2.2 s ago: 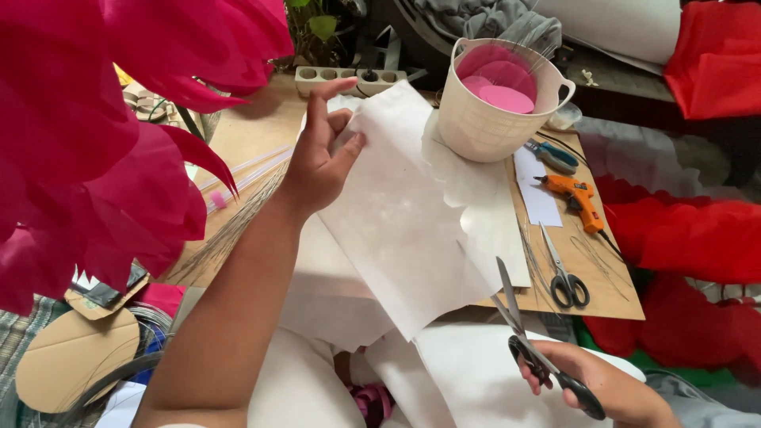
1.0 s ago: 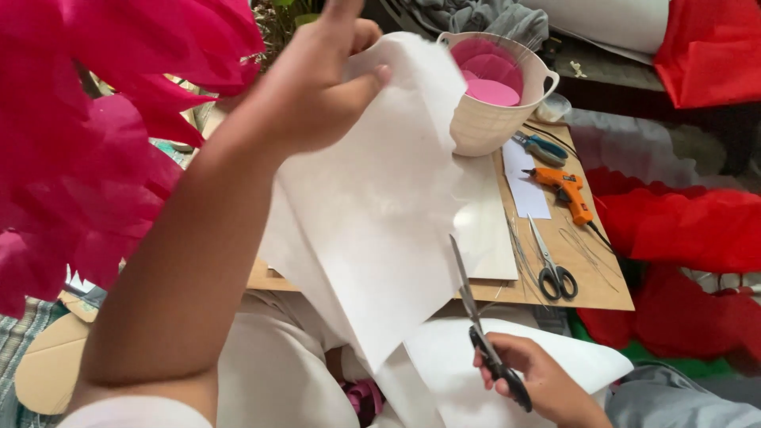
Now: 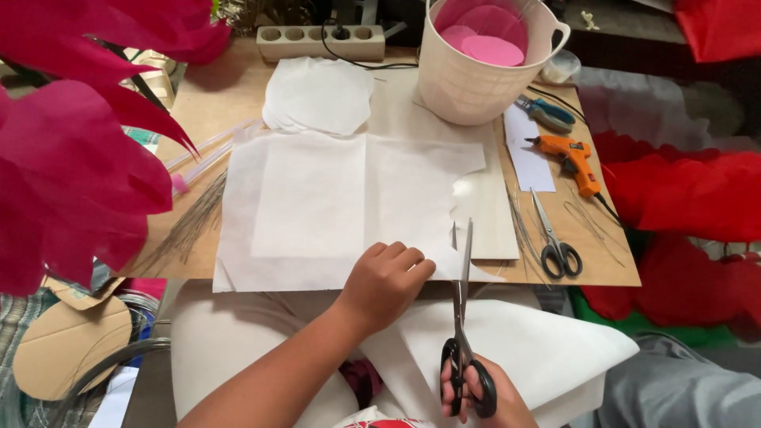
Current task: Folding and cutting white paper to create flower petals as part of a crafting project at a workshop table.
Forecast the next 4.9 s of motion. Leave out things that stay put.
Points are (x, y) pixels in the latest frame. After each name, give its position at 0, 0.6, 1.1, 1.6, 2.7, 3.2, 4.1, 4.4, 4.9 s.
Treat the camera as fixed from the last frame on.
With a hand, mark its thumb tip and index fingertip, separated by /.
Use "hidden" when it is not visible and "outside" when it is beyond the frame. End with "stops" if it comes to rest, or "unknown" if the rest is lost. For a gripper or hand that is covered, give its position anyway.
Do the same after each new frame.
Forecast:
white paper sheet: (345, 208) (344, 210) (343, 208) (340, 210) (336, 212) (335, 211) (332, 209) stops
large black-handled scissors: (461, 333) (466, 354) (456, 338) (453, 332) (454, 332) (453, 325) (447, 309) (447, 301) (448, 294)
left hand: (405, 262)/(414, 276) (400, 250)/(412, 271) (421, 261)/(432, 269) (428, 263)/(433, 274) (435, 264)/(434, 277) (437, 266)/(434, 280) (433, 268)/(436, 279) (439, 273)/(436, 284) (438, 278)/(438, 286)
right hand: (466, 365)/(444, 378) (483, 381)/(452, 409) (464, 356)/(445, 388) (460, 348)/(445, 381) (454, 351)/(448, 383) (456, 340)/(445, 373) (449, 318)/(440, 357) (450, 308)/(439, 343) (452, 300)/(439, 337)

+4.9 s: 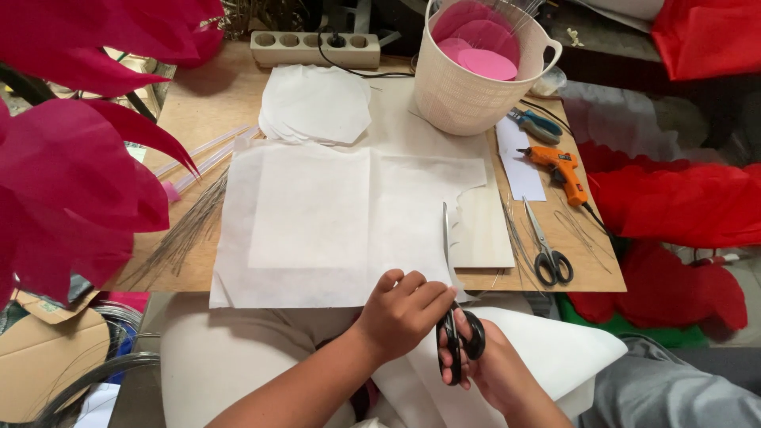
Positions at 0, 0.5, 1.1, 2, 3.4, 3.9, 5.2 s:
large black-handled scissors: (452, 302) (451, 301) (450, 290) (450, 279) (452, 263) (454, 255) (451, 242)
left hand: (445, 287)/(445, 295) (436, 285)/(444, 293) (437, 286)/(440, 296) (432, 291)/(431, 308) (447, 303)/(443, 305) (440, 302)/(443, 309) (440, 312)/(438, 322)
right hand: (456, 308)/(443, 345) (454, 308)/(443, 342) (451, 297)/(443, 331) (449, 282)/(448, 324) (450, 265)/(463, 299) (451, 258)/(471, 289) (450, 245)/(468, 277)

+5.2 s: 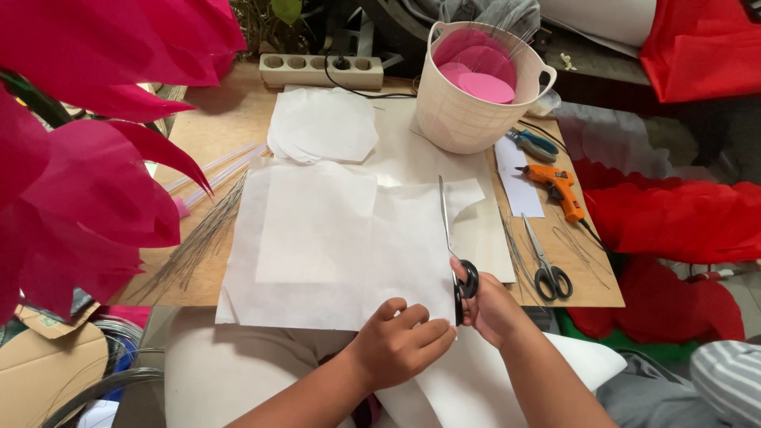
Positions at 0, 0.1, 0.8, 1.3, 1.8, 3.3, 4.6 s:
large black-handled scissors: (453, 257) (453, 256) (453, 250) (454, 249) (455, 243) (458, 234) (478, 241)
left hand: (444, 326)/(442, 336) (441, 323)/(441, 334) (438, 326)/(439, 335) (433, 325)/(437, 336) (441, 333)/(439, 343) (432, 342)/(429, 354) (418, 304)/(427, 311)
right hand: (451, 260)/(469, 291) (451, 258)/(466, 289) (452, 252)/(454, 286) (453, 251)/(451, 280) (455, 245)/(452, 277) (458, 234)/(455, 265) (476, 259)/(473, 280)

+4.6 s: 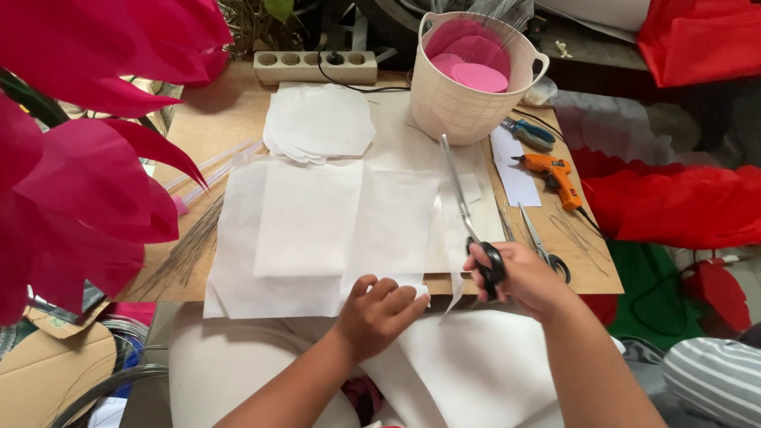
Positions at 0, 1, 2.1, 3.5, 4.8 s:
white paper sheet: (323, 238) (330, 237) (379, 282) (420, 204) (409, 206)
large black-handled scissors: (470, 229) (588, 259) (564, 248) stops
jagged white paper strip: (453, 226) (453, 226) (498, 319) hidden hidden
left hand: (413, 294)/(422, 300) (344, 308)/(377, 259) (357, 225)/(375, 204) (366, 244)/(370, 214) (362, 183)/(354, 147)
right hand: (471, 249)/(469, 270) (606, 304)/(613, 293) (525, 279)/(553, 240) (485, 259)/(472, 202) (457, 266)/(408, 231)

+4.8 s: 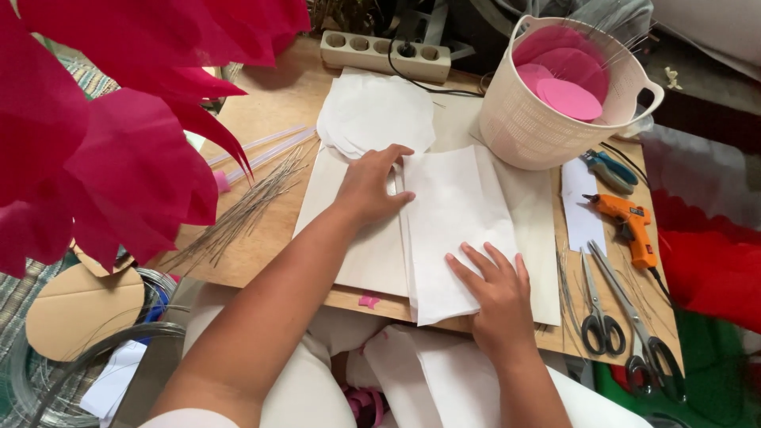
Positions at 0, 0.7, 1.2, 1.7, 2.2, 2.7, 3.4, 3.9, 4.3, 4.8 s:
white paper sheet: (458, 232) (455, 232) (455, 234) (456, 232) (454, 234) (451, 238) (435, 268) stops
white paper petal cutout: (378, 114) (378, 114) (378, 114) (378, 114) (378, 114) (378, 114) (385, 119) (394, 105) (381, 113) (372, 121)
left hand: (412, 197)/(411, 156) (401, 183)/(403, 164) (400, 182)/(403, 168) (402, 181)/(402, 163) (417, 199)/(401, 161) (410, 200)/(391, 156) (389, 173)/(418, 152) (362, 90)/(382, 88) (328, 157)/(358, 126) (396, 213)/(395, 184)
right hand: (497, 308)/(451, 259) (495, 305)/(446, 258) (482, 302)/(441, 291) (484, 304)/(444, 282) (467, 302)/(450, 279) (451, 297)/(483, 250) (466, 287)/(477, 254) (465, 286)/(473, 254) stops

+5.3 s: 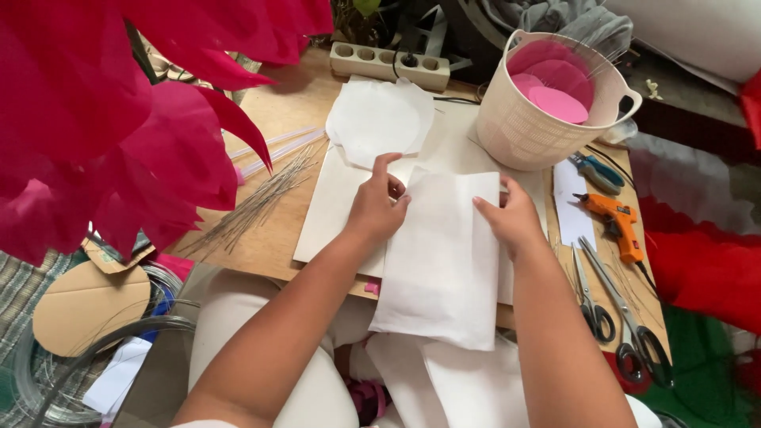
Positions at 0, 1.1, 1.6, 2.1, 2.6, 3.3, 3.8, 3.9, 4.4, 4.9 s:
white paper sheet: (441, 257) (463, 350) (486, 384) (510, 420) outside outside outside outside outside outside
left hand: (403, 201)/(396, 158) (416, 284)/(425, 256) (421, 312)/(417, 314) (433, 343)/(423, 336) (436, 384)/(417, 372) outside outside outside (420, 397)/(431, 391) (427, 402)/(446, 393)
right hand: (475, 201)/(498, 177) (562, 314)/(589, 312) (584, 343)/(601, 341) (615, 390)/(639, 387) outside outside/(499, 416) outside/(482, 395) outside (464, 407)/(470, 404) (463, 396)/(472, 397)

